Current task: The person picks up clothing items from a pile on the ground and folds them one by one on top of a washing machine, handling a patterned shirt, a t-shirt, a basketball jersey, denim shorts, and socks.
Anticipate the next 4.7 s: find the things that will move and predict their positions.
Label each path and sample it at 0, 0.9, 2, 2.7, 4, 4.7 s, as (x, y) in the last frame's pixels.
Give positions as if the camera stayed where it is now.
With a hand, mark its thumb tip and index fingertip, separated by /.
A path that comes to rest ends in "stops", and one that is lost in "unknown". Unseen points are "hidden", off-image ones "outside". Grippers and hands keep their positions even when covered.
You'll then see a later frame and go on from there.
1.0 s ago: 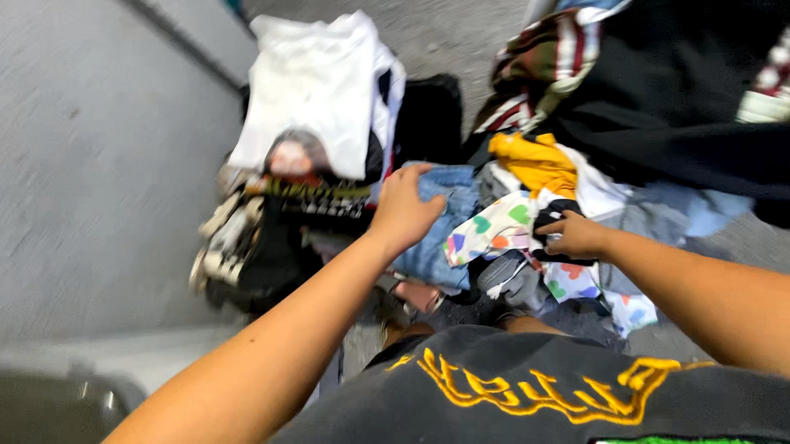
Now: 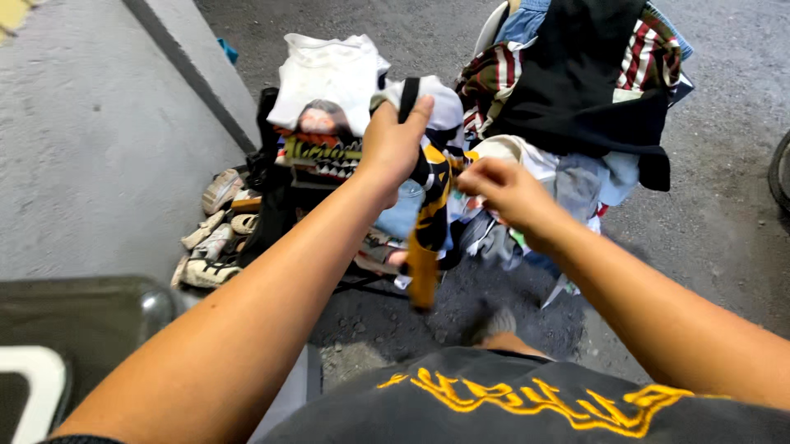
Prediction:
yellow, black and white jersey shirt: (428, 179) outside outside outside outside outside
left hand: (426, 103)/(409, 127) outside outside outside outside outside
right hand: (462, 180)/(461, 186) (374, 390)/(358, 394) outside outside outside/(16, 431) (203, 381)/(237, 379)

